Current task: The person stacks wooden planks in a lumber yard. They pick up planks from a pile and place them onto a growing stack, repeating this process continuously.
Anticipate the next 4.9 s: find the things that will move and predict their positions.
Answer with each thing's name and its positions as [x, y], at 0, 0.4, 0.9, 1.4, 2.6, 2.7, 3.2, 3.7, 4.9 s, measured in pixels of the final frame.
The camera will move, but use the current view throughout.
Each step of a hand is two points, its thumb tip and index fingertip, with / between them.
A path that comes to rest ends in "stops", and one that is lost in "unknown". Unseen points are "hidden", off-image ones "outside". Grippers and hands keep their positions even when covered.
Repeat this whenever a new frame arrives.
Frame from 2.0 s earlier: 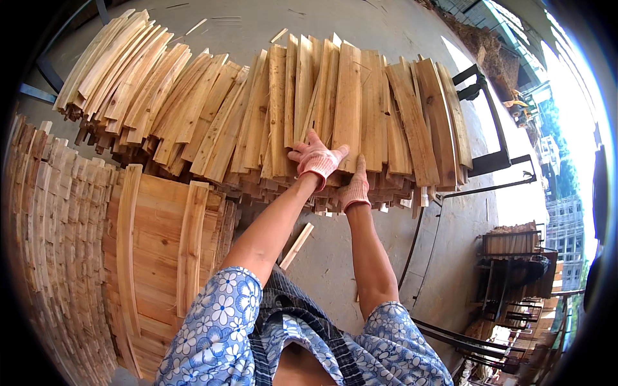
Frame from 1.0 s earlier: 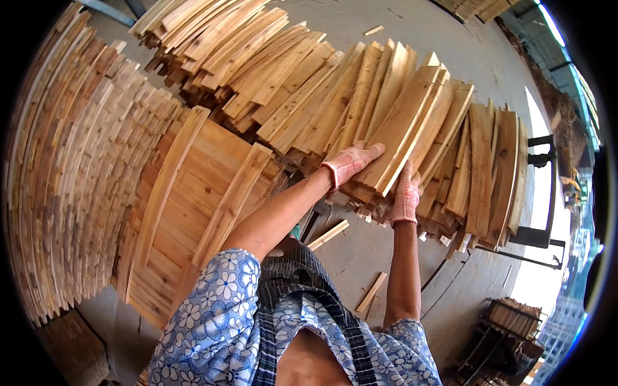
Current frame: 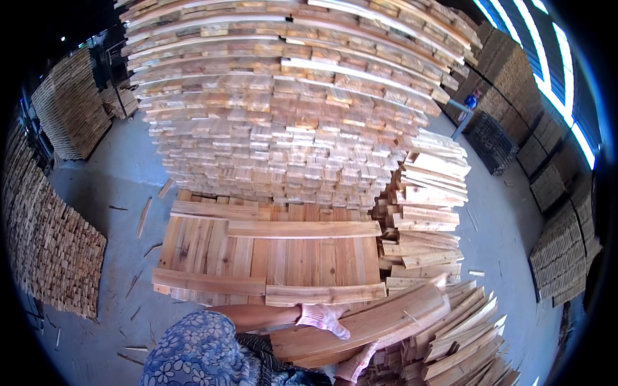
first bundle of wooden planks: [362, 323] [259, 256] [212, 257] [179, 254] [181, 250] [179, 250] [175, 250] [172, 238] [175, 244]
brown wooden plank: hidden hidden hidden [300, 255] [300, 255] [300, 255] [242, 258] [207, 248] [205, 250]
left hand: [346, 339]/[347, 313] [255, 278]/[238, 266] [219, 273]/[202, 266] [184, 265]/[173, 255] [169, 239]/[163, 241] [167, 239]/[161, 242] [168, 216]/[166, 221] [172, 221]/[168, 215] [403, 345]/[386, 334]
right hand: [375, 342]/[368, 334] [285, 262]/[297, 266] [277, 271]/[297, 252] [243, 265]/[263, 245] [220, 252]/[233, 233] [255, 247]/[272, 225] [229, 252]/[256, 238] [195, 248]/[212, 234] [410, 346]/[429, 341]

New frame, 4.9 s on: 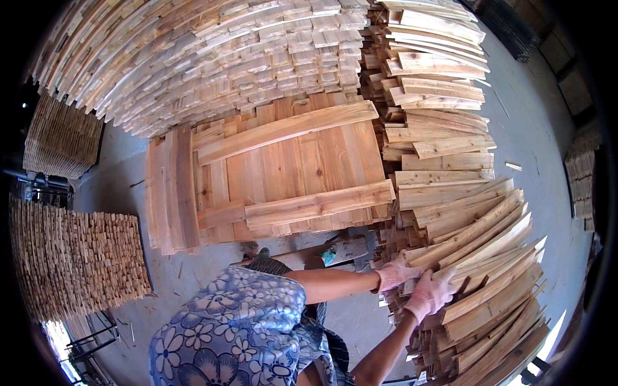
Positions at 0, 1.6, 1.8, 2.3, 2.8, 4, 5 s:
second bundle of wooden planks: [473, 241] [390, 273] [353, 230] [296, 160] [306, 161] [293, 167] [313, 173]
left hand: [423, 270]/[407, 250] [337, 287]/[354, 269] [287, 264]/[305, 252] [277, 208]/[265, 199] [224, 211]/[208, 205] [166, 213]/[165, 213] [299, 176]/[277, 173]
right hand: [431, 272]/[456, 268] [409, 302]/[425, 299] [393, 273]/[396, 258] [331, 188]/[344, 175] [315, 183]/[338, 170] [252, 188]/[266, 161] [350, 159]/[369, 153]

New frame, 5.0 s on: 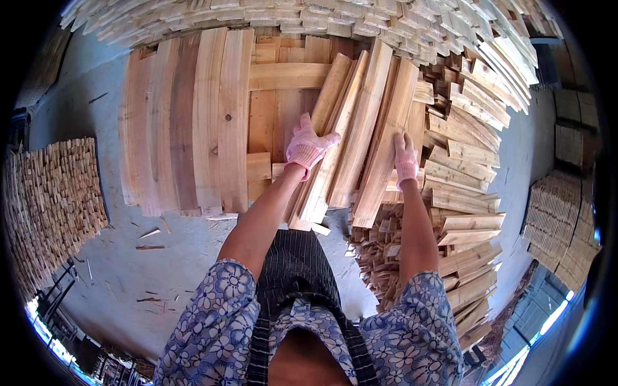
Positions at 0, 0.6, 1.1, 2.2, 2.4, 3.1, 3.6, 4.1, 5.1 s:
second bundle of wooden planks: [352, 135] [343, 146] [203, 127] [208, 170] [181, 214] [198, 201] [176, 226] [162, 172] [207, 176]
wide wooden plank: [386, 140] [394, 144] [291, 123] [172, 137] [172, 137] [172, 137] [172, 137] [172, 137] hidden
narrow wooden plank: hidden [363, 127] [363, 127] [363, 127] [363, 127] [363, 127] [363, 127] [363, 127] [297, 123]
pale wooden plank: hidden hidden hidden [216, 157] [203, 120] [181, 51] [194, 48] stops
left hand: [340, 137]/[302, 119] [357, 150]/[330, 121] [217, 140]/[188, 107] [211, 174]/[201, 161] [199, 216]/[197, 206] [207, 194]/[208, 192] [186, 223]/[191, 206] [161, 190]/[151, 183] [169, 85]/[161, 70]
right hand: [395, 134]/[408, 131] [380, 134]/[406, 131] [291, 112]/[316, 96] [207, 164]/[218, 126] [210, 133]/[198, 94] [209, 58]/[186, 40] [194, 169]/[178, 140] [207, 185]/[188, 164] [303, 139]/[313, 119]

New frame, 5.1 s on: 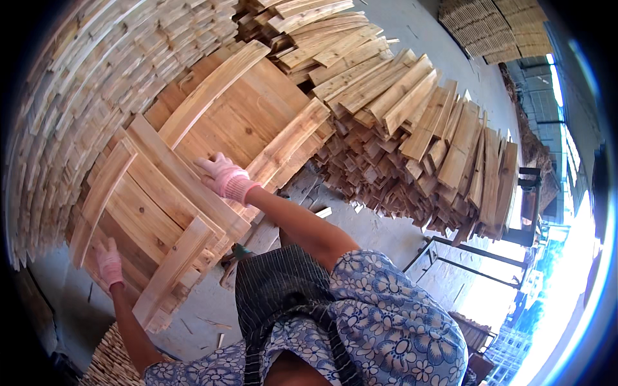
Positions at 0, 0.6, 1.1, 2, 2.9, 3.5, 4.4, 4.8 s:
third bundle of wooden planks: [401, 92] [412, 90] [416, 92] [405, 89] [386, 125] [366, 136] [135, 257] [138, 270]
left hand: [109, 238]/[96, 235] [385, 121]/[360, 105] [364, 92]/[344, 89] [374, 105]/[358, 101] [352, 141]/[346, 142] [354, 170]/[323, 145] [172, 275]/[146, 275] [165, 324]/[145, 320]
right hand: [206, 180]/[200, 161] [411, 139]/[426, 133] [412, 117]/[423, 119] [402, 116]/[386, 123] [394, 160]/[372, 157] [395, 148]/[374, 145] [150, 230]/[151, 180] [190, 174]/[190, 145]

